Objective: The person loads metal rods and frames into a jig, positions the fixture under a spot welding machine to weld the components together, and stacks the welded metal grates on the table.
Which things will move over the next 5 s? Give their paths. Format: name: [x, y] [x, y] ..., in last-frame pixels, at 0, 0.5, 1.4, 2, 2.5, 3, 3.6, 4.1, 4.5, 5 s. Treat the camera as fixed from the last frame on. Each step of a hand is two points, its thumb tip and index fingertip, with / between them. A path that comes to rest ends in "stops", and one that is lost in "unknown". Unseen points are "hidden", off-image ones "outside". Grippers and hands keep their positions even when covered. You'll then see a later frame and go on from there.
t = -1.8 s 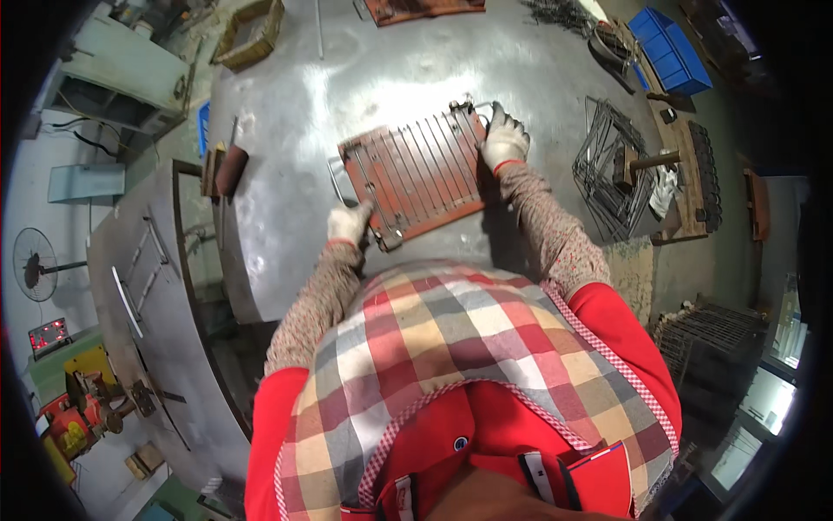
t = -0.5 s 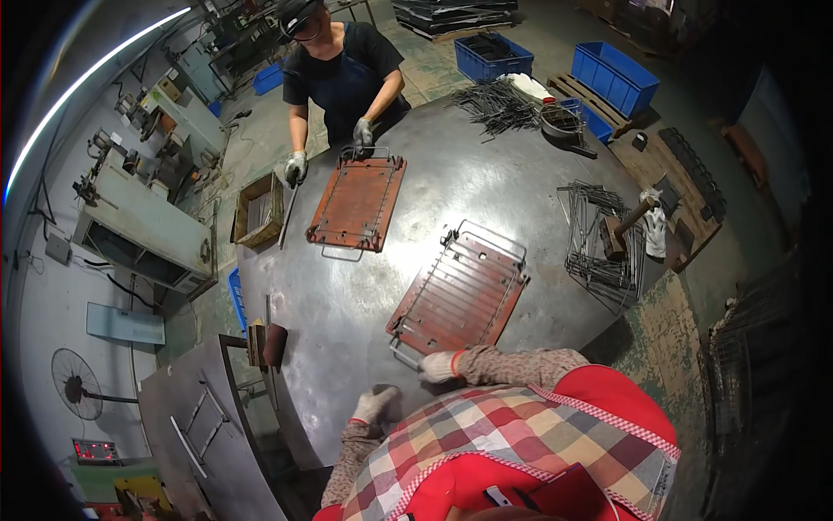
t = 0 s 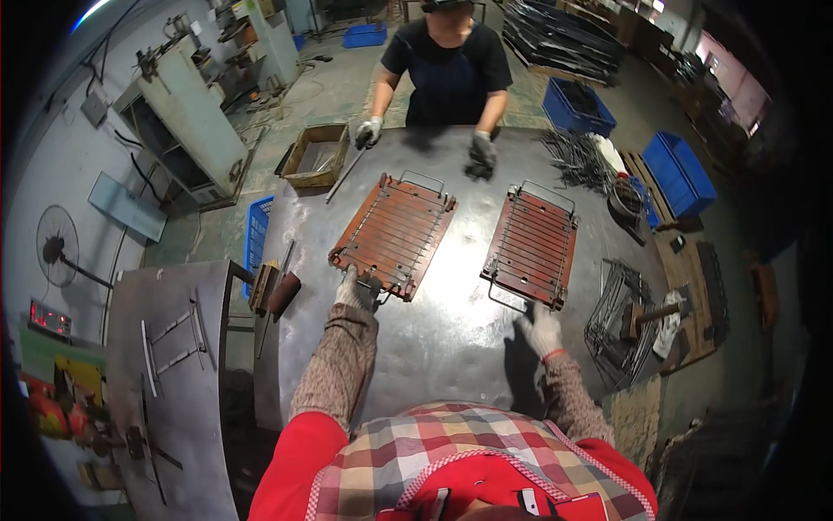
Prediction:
red-brown jig board with handles: [532, 246] [554, 164] stops
red-brown jig board with handles: [394, 236] [399, 284] [409, 372] [411, 361] [411, 356] [408, 357] [324, 429] [248, 465] [242, 457] [239, 425]
ladder-shaped metal clamp frame: [176, 344] [176, 344] [205, 348] [410, 369] [409, 362] [407, 369] [316, 448] [237, 468] [226, 468] [221, 434]
welded wire grate: [394, 236] [328, 324] [351, 379] [371, 418] [407, 393] [406, 411] hidden hidden hidden hidden
left hand: [359, 267]/[369, 279] [359, 319]/[369, 329] [348, 377]/[355, 380] [351, 380]/[354, 382] [365, 383]/[347, 386] [362, 392]/[348, 398] [299, 489]/[303, 492] [248, 508]/[255, 512] [236, 504]/[246, 509] [228, 475]/[235, 481]
right hand: [518, 321]/[530, 307] [468, 366]/[470, 357] [261, 323]/[268, 305] [472, 336]/[473, 325] [458, 331]/[470, 318] [457, 322]/[473, 307] [340, 356]/[343, 323] [241, 385]/[245, 359] [231, 382]/[235, 354] [224, 354]/[230, 327]

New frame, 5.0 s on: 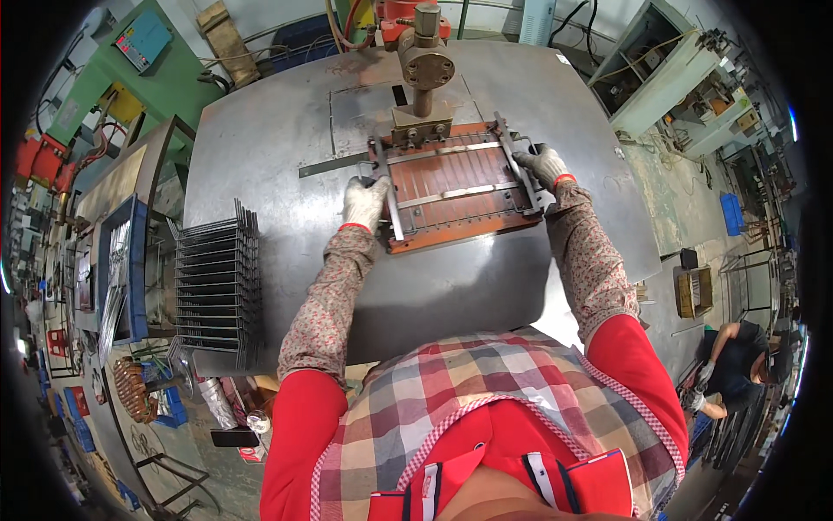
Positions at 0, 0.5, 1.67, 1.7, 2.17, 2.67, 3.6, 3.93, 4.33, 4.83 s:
red-brown jig board with handles: [456, 186] [457, 184] [406, 196] [404, 196] [400, 170] [424, 190] [455, 186] [434, 191] [406, 197] [431, 226]
ladder-shaped metal clamp frame: [454, 175] [456, 176] [404, 186] [402, 185] [402, 160] [424, 183] [453, 180] [433, 184] [405, 188] [428, 221]
welded wire grate: [456, 182] [457, 181] [403, 193] [401, 193] [400, 168] [424, 188] [455, 184] [434, 189] [406, 194] [430, 223]
left hand: [383, 180]/[368, 186] [389, 180]/[375, 188] [307, 187]/[310, 198] [306, 187]/[310, 196] [471, 258]/[475, 248] [359, 192]/[322, 182] [390, 184]/[353, 172] [365, 190]/[333, 180] [334, 194]/[318, 194] [355, 232]/[344, 236]
right hand: [514, 155]/[531, 153] [517, 157]/[533, 157] [468, 164]/[489, 149] [466, 160]/[488, 145] [458, 167]/[484, 138] [493, 173]/[518, 153] [523, 160]/[536, 158] [501, 165]/[518, 160] [473, 173]/[496, 160] [496, 211]/[503, 191]

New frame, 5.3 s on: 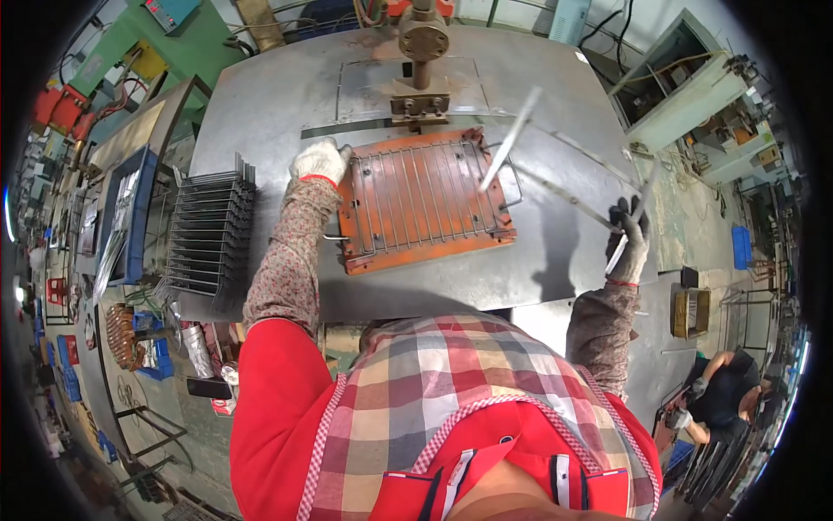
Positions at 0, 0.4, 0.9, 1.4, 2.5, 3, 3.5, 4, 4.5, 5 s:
red-brown jig board with handles: [422, 201] [424, 203] [422, 203] [423, 210] [401, 231] [416, 219] [419, 216] [429, 213] [434, 232] [525, 305]
ladder-shaped metal clamp frame: [573, 176] [604, 202] [610, 206] stops
welded wire grate: [422, 197] [422, 197] [423, 201] [427, 205] [367, 227] [181, 236] [204, 222] [194, 234] hidden hidden
left hand: [348, 148]/[330, 149] [346, 147]/[329, 154] [346, 150]/[332, 156] [350, 149]/[337, 158] [298, 200]/[308, 197] [166, 282]/[175, 280] [179, 275]/[181, 284] [242, 214]/[239, 216] [355, 202]/[353, 209] [530, 254]/[521, 259]
right hand: [625, 218]/[630, 201] [590, 195]/[612, 183] [475, 129]/[491, 132] [492, 124]/[496, 125] [522, 115]/[521, 103] [515, 156]/[512, 150] [513, 161]/[515, 151] [530, 192]/[537, 181] [516, 232]/[520, 232] [537, 348]/[536, 351]

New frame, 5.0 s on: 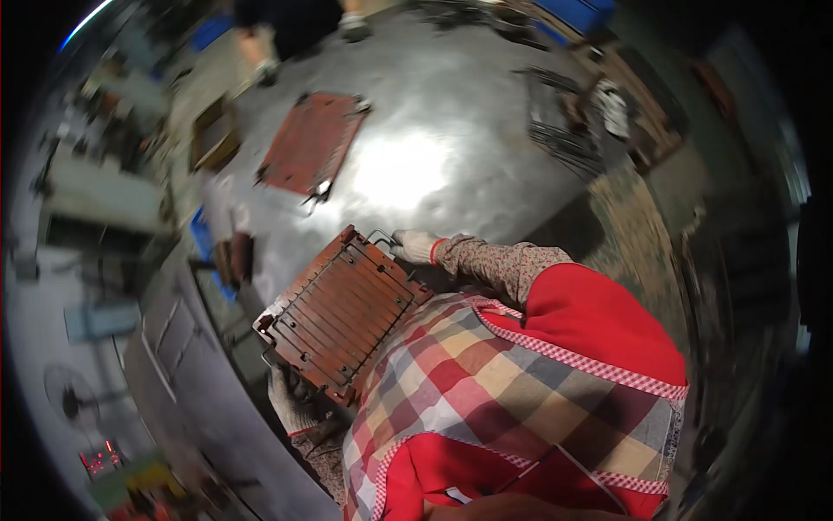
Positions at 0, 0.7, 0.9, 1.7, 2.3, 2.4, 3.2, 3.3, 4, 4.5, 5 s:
red-brown jig board with handles: [312, 143] [312, 143] [312, 143] [312, 143] [312, 143] [312, 143] [312, 143] [312, 143] [312, 143] [233, 194] [250, 255]
red-brown jig board with handles: [342, 313] [395, 248] [395, 247] [399, 244] [397, 246] [397, 247] [395, 250] [396, 247] [402, 222] [409, 171] [312, 52]
rectangular wire frame: hidden [554, 151] [554, 151] [607, 234] [394, 246] [393, 245] [383, 251] [385, 250] [378, 227] [386, 176] [361, 125]
left hand: [280, 361]/[291, 366] [325, 281]/[327, 282] [325, 283]/[327, 288] [329, 277]/[331, 282] [336, 262]/[341, 275] [344, 266]/[342, 278] [349, 273]/[330, 278] [349, 273]/[330, 278] [315, 267]/[323, 275] [265, 228]/[276, 232] [302, 277]/[316, 281]
right hand: [395, 246]/[401, 238] [579, 154]/[594, 163] [583, 161]/[584, 165] [634, 150]/[630, 147] [409, 177]/[414, 177] [402, 177]/[407, 176] [423, 187]/[440, 149] [443, 206]/[461, 167] [350, 241]/[351, 221] [413, 255]/[417, 248] [317, 231]/[317, 216]

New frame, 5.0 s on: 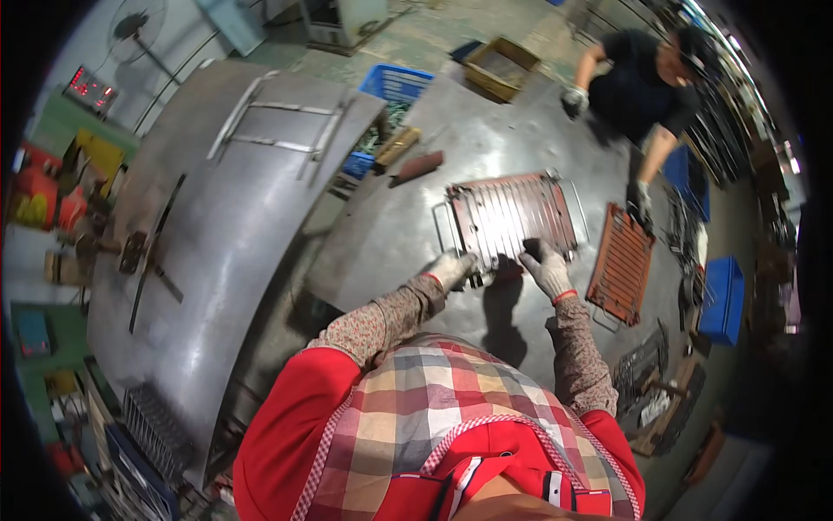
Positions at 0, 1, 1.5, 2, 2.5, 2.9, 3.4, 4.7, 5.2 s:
red-brown jig board with handles: [512, 221] [465, 293] [485, 286] [474, 284] [475, 281] [420, 260] [293, 336] [267, 292] [240, 348]
ladder-shaped metal clamp frame: [282, 126] [436, 221] [492, 294] [483, 284] [483, 283] [423, 262] [292, 327] [260, 289] [239, 337]
left hand: [474, 256]/[467, 265] [413, 278]/[408, 281] [421, 262]/[408, 265] [428, 277]/[404, 266] [423, 276]/[400, 269] [346, 293]/[332, 297] [247, 405]/[249, 405] [220, 365]/[223, 372] [205, 407]/[209, 408]
right hand: [521, 254]/[527, 243] [506, 249]/[510, 247] [546, 313]/[549, 302] [529, 301]/[543, 300] [540, 297]/[558, 292] [510, 247]/[520, 238] [334, 262]/[354, 221] [296, 210]/[319, 182] [260, 276]/[282, 236]

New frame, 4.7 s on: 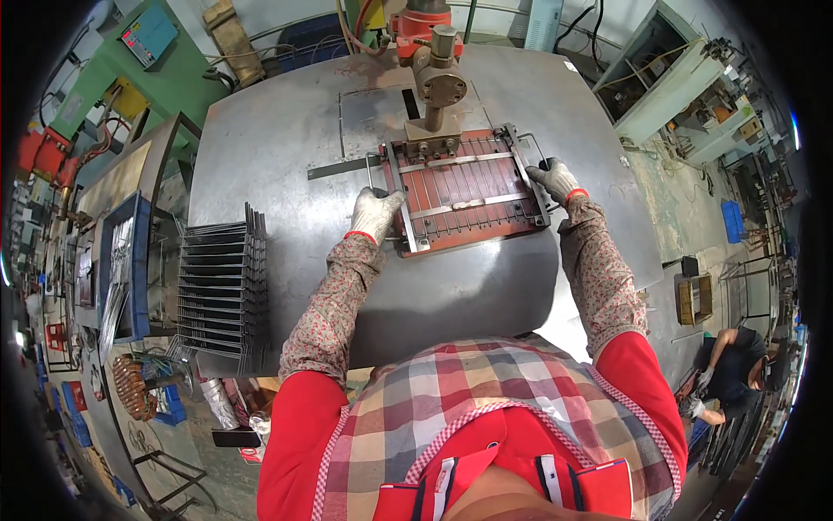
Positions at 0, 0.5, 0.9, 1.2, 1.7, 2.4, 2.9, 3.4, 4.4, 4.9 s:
red-brown jig board with handles: [463, 190] [415, 200] [419, 197] [395, 174] [438, 182] [449, 193] [467, 191] [434, 197] [428, 237] [427, 232]
ladder-shaped metal clamp frame: [462, 184] [414, 193] [418, 192] [392, 171] [441, 174] [449, 185] [464, 184] [433, 188] [425, 232] [606, 193]
left hand: [402, 194]/[387, 200] [344, 205]/[336, 211] [330, 197]/[326, 207] [319, 193]/[328, 204] [391, 191]/[369, 173] [382, 204]/[351, 192] [404, 201]/[370, 192] [367, 206]/[346, 197] [349, 248]/[323, 240] [345, 184]/[330, 189]
right hand: [528, 170]/[545, 169] [482, 178]/[505, 173] [485, 176]/[506, 170] [477, 155]/[499, 128] [505, 169]/[535, 143] [515, 175]/[535, 162] [529, 172]/[545, 164] [501, 175]/[522, 169] [493, 224]/[508, 193] [643, 237]/[648, 222]

